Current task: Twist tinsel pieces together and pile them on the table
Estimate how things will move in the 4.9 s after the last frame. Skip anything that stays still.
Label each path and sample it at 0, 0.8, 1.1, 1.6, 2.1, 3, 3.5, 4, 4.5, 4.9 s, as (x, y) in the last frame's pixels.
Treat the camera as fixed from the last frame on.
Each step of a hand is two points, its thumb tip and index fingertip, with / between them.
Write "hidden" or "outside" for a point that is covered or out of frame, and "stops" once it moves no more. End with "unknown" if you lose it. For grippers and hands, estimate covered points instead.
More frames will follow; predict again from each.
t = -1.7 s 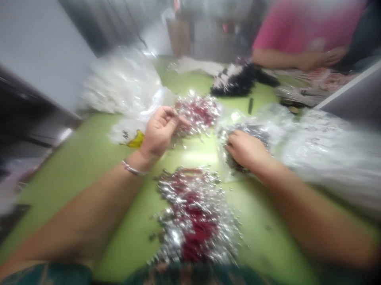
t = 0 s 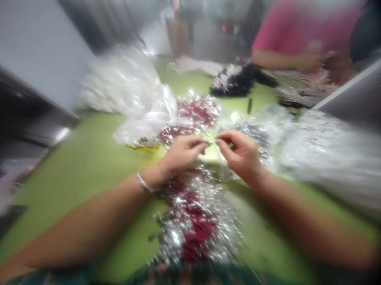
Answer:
thin red tinsel strand with silver tips: (210, 143) (206, 140) (206, 134) (211, 139) (209, 142) (207, 148) (199, 163) hidden hidden hidden
thin red tinsel strand with silver tips: hidden hidden hidden hidden hidden hidden hidden (195, 136) (208, 149) (207, 151)
left hand: (209, 146)/(209, 152) (189, 123)/(193, 130) (205, 136)/(208, 130) unknown
right hand: (218, 142)/(214, 143) (223, 136)/(222, 137) (223, 133)/(225, 134) (222, 136)/(205, 145) (214, 143)/(208, 143) (212, 149)/(209, 153) (231, 132)/(234, 143) (226, 144)/(226, 148) (212, 149)/(211, 153) (212, 151)/(213, 156)

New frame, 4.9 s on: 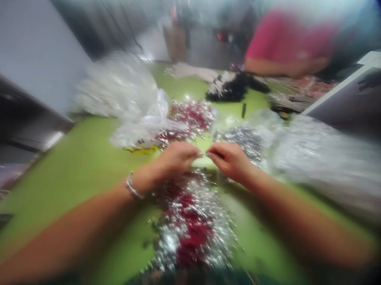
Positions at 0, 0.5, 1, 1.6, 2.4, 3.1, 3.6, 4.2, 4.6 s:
thin red tinsel strand with silver tips: hidden hidden hidden (187, 135) (203, 153) (204, 178) hidden hidden hidden
left hand: (201, 156)/(194, 164) (200, 156)/(193, 165) (198, 159)/(193, 164) (190, 130)/(190, 145) (203, 153)/(195, 163) (200, 191)/(196, 198) (171, 152)/(178, 155) (192, 148)/(189, 153) (185, 129)/(187, 129)
right hand: (208, 155)/(208, 160) (206, 153)/(211, 164) (204, 155)/(210, 166) (227, 143)/(227, 148) (208, 153)/(207, 157) (203, 162)/(200, 164) (197, 188)/(197, 191) (219, 148)/(217, 152) (226, 150)/(225, 153)

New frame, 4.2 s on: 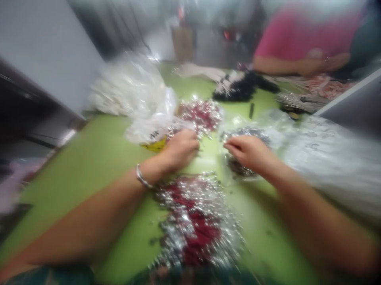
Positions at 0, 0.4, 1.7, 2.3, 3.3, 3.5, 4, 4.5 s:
thin red tinsel strand with silver tips: hidden (191, 122) (212, 150) (210, 161) hidden hidden hidden hidden
thin red tinsel strand with silver tips: hidden hidden hidden hidden (195, 142) (198, 141) (213, 146) (213, 146)
left hand: (198, 148)/(196, 152) (192, 128)/(194, 128) (212, 151)/(207, 163) (194, 126)/(197, 137) (200, 141)/(199, 144) (198, 140)/(200, 142) (212, 149)/(211, 154) (211, 148)/(210, 150)
right hand: (226, 148)/(224, 152) (232, 150)/(231, 153) (219, 151)/(214, 154) (212, 161)/(211, 165) (227, 143)/(226, 147) (224, 145)/(221, 146) (218, 148)/(215, 150) (220, 148)/(217, 150)

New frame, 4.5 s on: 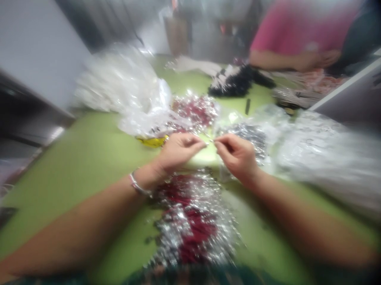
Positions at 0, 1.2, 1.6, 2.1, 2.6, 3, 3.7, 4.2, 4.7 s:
thin red tinsel strand with silver tips: hidden hidden (184, 130) (208, 144) (207, 147) (205, 152) hidden hidden hidden
thin red tinsel strand with silver tips: hidden hidden hidden hidden hidden hidden hidden (195, 136) (203, 139)
left hand: (206, 145)/(206, 147) (194, 148)/(189, 154) (190, 121)/(193, 130) (207, 147)/(209, 152) (204, 150)/(200, 157) (205, 155)/(203, 154) (175, 156)/(193, 152) (195, 135)/(193, 140) (203, 143)/(202, 148)
right hand: (216, 145)/(213, 147) (228, 135)/(233, 145) (225, 141)/(225, 145) (214, 146)/(211, 149) (212, 149)/(210, 152) (208, 152)/(212, 161) (226, 139)/(232, 148) (227, 150)/(225, 151) (223, 140)/(221, 143)

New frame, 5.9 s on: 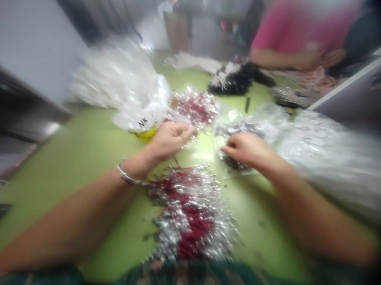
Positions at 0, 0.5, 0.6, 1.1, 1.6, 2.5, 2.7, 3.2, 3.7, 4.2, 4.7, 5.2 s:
thin red tinsel strand with silver tips: (193, 132) (206, 146) (208, 145) (206, 145) (207, 151) hidden hidden hidden hidden hidden hidden hidden
thin red tinsel strand with silver tips: hidden hidden hidden hidden hidden (193, 137) (199, 138) (207, 147) (206, 150) (193, 165) hidden hidden
thin red tinsel strand with silver tips: hidden hidden hidden hidden hidden hidden hidden hidden hidden hidden (197, 145) (206, 146)
left hand: (196, 129)/(196, 139) (205, 148)/(205, 153) (206, 149)/(206, 155) (203, 146)/(201, 153) (202, 143)/(204, 139) (191, 142)/(191, 144) (199, 140)/(199, 145) (207, 146)/(205, 157) (199, 155)/(195, 158) (194, 162)/(182, 169) (200, 141)/(198, 154) (204, 148)/(199, 158)
right hand: (221, 149)/(229, 155) (217, 143)/(217, 147) (213, 145)/(212, 149) (213, 146)/(211, 150) (209, 152)/(209, 158) (225, 139)/(226, 143) (219, 141)/(222, 145) (211, 142)/(210, 143) (210, 148)/(213, 154) (229, 147)/(227, 148) (227, 142)/(228, 146) (212, 148)/(208, 152)

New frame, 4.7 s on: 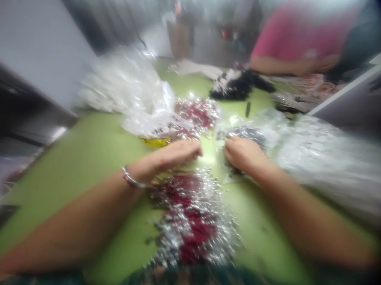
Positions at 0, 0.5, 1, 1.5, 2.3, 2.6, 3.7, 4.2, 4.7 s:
thin red tinsel strand with silver tips: (199, 149) (208, 150) (202, 165) hidden hidden hidden hidden hidden hidden
thin red tinsel strand with silver tips: hidden hidden hidden hidden (179, 113) (201, 137) (210, 148) (207, 149) (193, 159)
left hand: (202, 146)/(200, 158) (206, 152)/(201, 162) (200, 147)/(200, 149) (191, 135)/(192, 141) (178, 114)/(182, 116) (202, 139)/(202, 144) (208, 149)/(209, 153) (202, 146)/(206, 148) (181, 137)/(183, 138)
right hand: (228, 147)/(229, 150) (214, 152)/(210, 156) (213, 166)/(215, 172) (228, 138)/(233, 149) (224, 144)/(223, 148) (215, 147)/(213, 148) (212, 148)/(215, 155) (209, 152)/(213, 161) (200, 167)/(201, 167)

